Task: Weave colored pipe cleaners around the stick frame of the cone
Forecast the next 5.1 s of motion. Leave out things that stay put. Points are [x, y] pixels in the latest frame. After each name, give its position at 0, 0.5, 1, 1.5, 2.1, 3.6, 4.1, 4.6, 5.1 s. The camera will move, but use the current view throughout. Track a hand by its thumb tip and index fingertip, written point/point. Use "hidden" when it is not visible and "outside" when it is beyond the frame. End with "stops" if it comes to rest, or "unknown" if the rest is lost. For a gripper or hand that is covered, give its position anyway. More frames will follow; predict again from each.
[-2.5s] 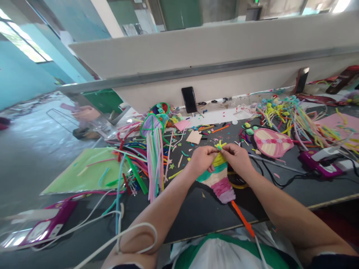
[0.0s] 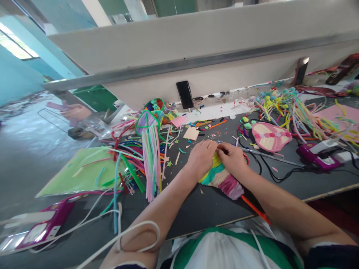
striped woven pipe cleaner fan with orange handle: [220, 176] [216, 175] [214, 177] [214, 178] [217, 176] [221, 168] [217, 168] [213, 171] [213, 168]
right hand: [219, 151]/[214, 152] [216, 148]/[214, 150] [213, 151]/[213, 155] [210, 154]/[212, 159] [214, 150]/[214, 153] [221, 142]/[222, 145] [218, 144]/[220, 146] stops

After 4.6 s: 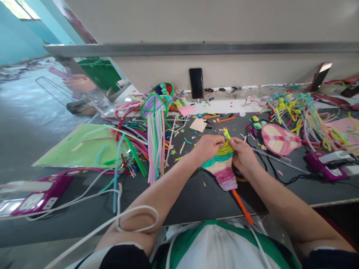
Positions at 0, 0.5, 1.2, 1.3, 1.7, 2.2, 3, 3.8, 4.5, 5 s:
striped woven pipe cleaner fan with orange handle: [221, 165] [221, 162] [222, 165] [222, 166] [223, 157] [232, 141] [213, 170] stops
left hand: [221, 144]/[222, 149] [218, 138]/[220, 142] [227, 146]/[220, 151] [226, 147]/[221, 152] [220, 123]/[217, 124] [221, 128]/[221, 127] [228, 144]/[227, 143] [232, 144]/[231, 143] stops
right hand: [228, 141]/[230, 141] [229, 139]/[229, 141] [227, 140]/[228, 142] [227, 141]/[228, 142] [236, 135]/[235, 136] [259, 128]/[256, 128] [240, 156]/[228, 149] [232, 156]/[223, 148] [232, 151]/[224, 145] [230, 152]/[225, 146]

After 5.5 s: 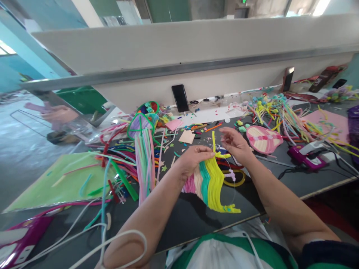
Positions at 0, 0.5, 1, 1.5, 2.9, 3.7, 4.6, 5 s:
striped woven pipe cleaner fan with orange handle: [202, 184] [201, 180] [200, 181] [199, 169] [204, 182] [207, 185] [207, 185] [202, 178]
left hand: [217, 154]/[214, 156] [214, 151]/[212, 152] [214, 154]/[213, 154] [203, 144]/[204, 145] [215, 157]/[216, 158] [221, 158]/[218, 161] [219, 154]/[215, 159] [207, 145]/[205, 152]
right hand: [222, 144]/[220, 133] [216, 153]/[217, 153] [214, 164]/[215, 165] [216, 154]/[210, 152] [217, 149]/[220, 154] [218, 148]/[221, 152] [221, 142]/[218, 145] [227, 142]/[220, 144]

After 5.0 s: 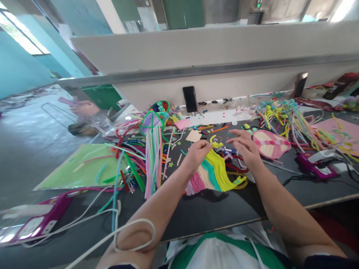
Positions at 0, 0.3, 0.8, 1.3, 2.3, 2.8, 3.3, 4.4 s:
striped woven pipe cleaner fan with orange handle: [206, 176] [210, 187] [211, 180] [208, 175] [209, 181] [208, 181] [209, 180] [205, 165]
left hand: [214, 145]/[211, 151] [224, 154]/[220, 157] [220, 149]/[217, 154] [215, 146]/[213, 152] [218, 153]/[216, 159] [218, 155]/[216, 158] [218, 154]/[218, 158] [208, 141]/[212, 144]
right hand: [233, 144]/[226, 145] [226, 150]/[221, 149] [221, 156]/[223, 159] [231, 146]/[226, 146] [225, 151]/[225, 154] [221, 159]/[216, 153] [222, 156]/[220, 158] [233, 138]/[230, 132]

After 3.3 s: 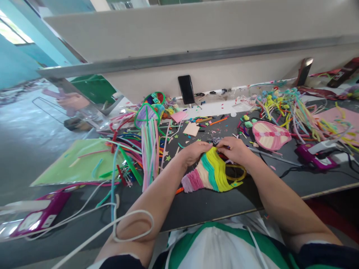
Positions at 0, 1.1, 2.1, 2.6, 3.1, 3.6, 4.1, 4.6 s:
striped woven pipe cleaner fan with orange handle: [206, 173] [203, 158] [219, 148] [219, 148] [216, 147] [215, 149] [217, 153] [217, 154]
left hand: [216, 146]/[216, 150] [205, 133]/[209, 136] [203, 134]/[207, 130] [204, 136]/[206, 131] [205, 147]/[206, 128] [195, 133]/[203, 129] [196, 132]/[201, 135] [207, 139]/[207, 138]
right hand: [220, 149]/[217, 151] [231, 129]/[228, 124] [235, 126]/[228, 127] [234, 126]/[227, 128] [227, 136]/[224, 126] [227, 137]/[222, 127] [232, 129]/[225, 129] [231, 129]/[225, 131]

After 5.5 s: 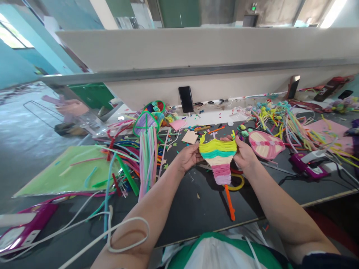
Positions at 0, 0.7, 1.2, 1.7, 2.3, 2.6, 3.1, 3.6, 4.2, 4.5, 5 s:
bundle of pastel pipe cleaners: [148, 161] [148, 161] [148, 161] [148, 161] [148, 161] [143, 177] [147, 166] [142, 166] [129, 170] [143, 166] [148, 163]
left hand: [200, 144]/[205, 146] [200, 145]/[203, 145] [199, 145]/[201, 146] [199, 144]/[200, 147] [185, 131]/[183, 129] [154, 138]/[154, 137] [153, 169]/[139, 157] [138, 169]/[131, 158] [121, 168]/[115, 156] [141, 165]/[136, 152] [140, 163]/[138, 150]
right hand: [234, 135]/[229, 136] [234, 138]/[231, 136] [232, 140]/[231, 137] [229, 140]/[226, 137] [227, 143]/[226, 138] stops

